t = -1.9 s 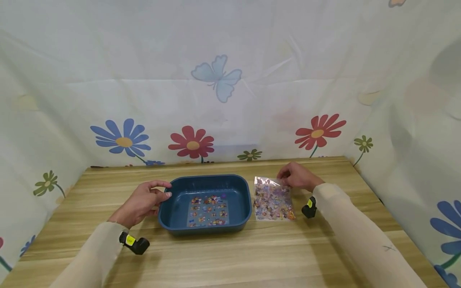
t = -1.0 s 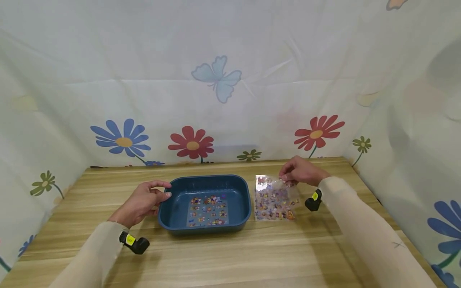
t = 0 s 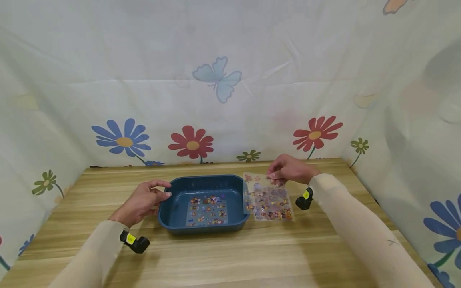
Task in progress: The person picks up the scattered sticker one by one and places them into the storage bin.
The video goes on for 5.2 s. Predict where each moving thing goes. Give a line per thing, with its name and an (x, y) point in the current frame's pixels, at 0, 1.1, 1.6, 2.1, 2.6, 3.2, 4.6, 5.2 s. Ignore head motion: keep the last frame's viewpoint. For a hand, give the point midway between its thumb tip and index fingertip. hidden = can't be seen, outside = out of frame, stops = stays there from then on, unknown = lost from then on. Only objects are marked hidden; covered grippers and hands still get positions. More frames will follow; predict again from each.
clear sticker sheet with small cartoon figures: (265, 194) (241, 194) (234, 197) (226, 198) (218, 201) (208, 204) (205, 209) (205, 210)
right hand: (263, 177) (244, 176) (238, 177) (231, 177) (223, 180) (216, 183) (209, 190) (210, 192)

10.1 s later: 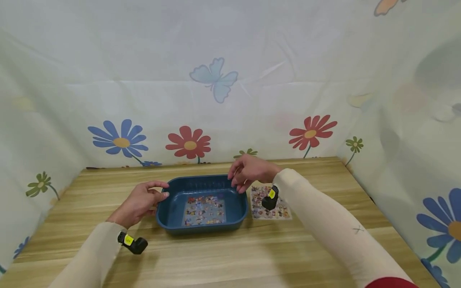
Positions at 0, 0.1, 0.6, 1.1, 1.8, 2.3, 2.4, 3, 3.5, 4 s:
right hand: (227, 179) (229, 179) (238, 178) (253, 178) (267, 182) (268, 188) (267, 188) (268, 187) (271, 182) (273, 178)

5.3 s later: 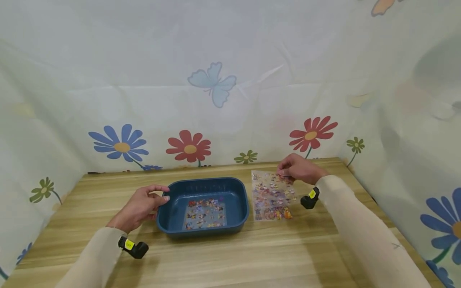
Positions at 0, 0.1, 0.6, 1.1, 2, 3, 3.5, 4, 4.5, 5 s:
clear sticker sheet with pastel figures: (273, 190) (271, 190) (261, 192) (250, 193) (234, 198) (213, 204) (205, 209) (203, 211) stops
right hand: (272, 173) (269, 173) (259, 175) (251, 175) (237, 178) (219, 183) (212, 187) (209, 189) (208, 192) (207, 193)

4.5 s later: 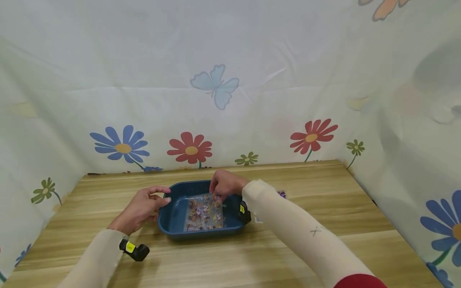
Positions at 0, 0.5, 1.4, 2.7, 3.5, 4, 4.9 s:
right hand: (209, 193) (208, 194) (210, 196) (218, 194) (220, 189) (224, 189) (241, 186)

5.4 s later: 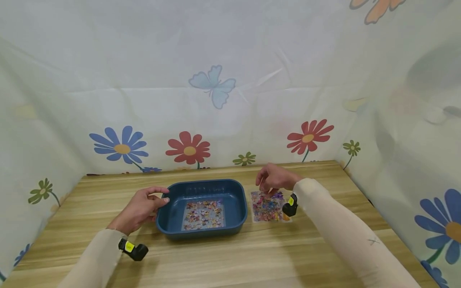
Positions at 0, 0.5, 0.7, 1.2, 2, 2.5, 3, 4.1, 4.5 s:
clear sticker sheet with purple, blue and orange designs: (270, 206) (270, 206) (270, 206) (270, 206) (270, 206) (269, 205) (269, 204) (272, 196) (274, 191)
right hand: (255, 187) (265, 187) (267, 190) (266, 193) (267, 192) (268, 188) (268, 185) (273, 176) (273, 173)

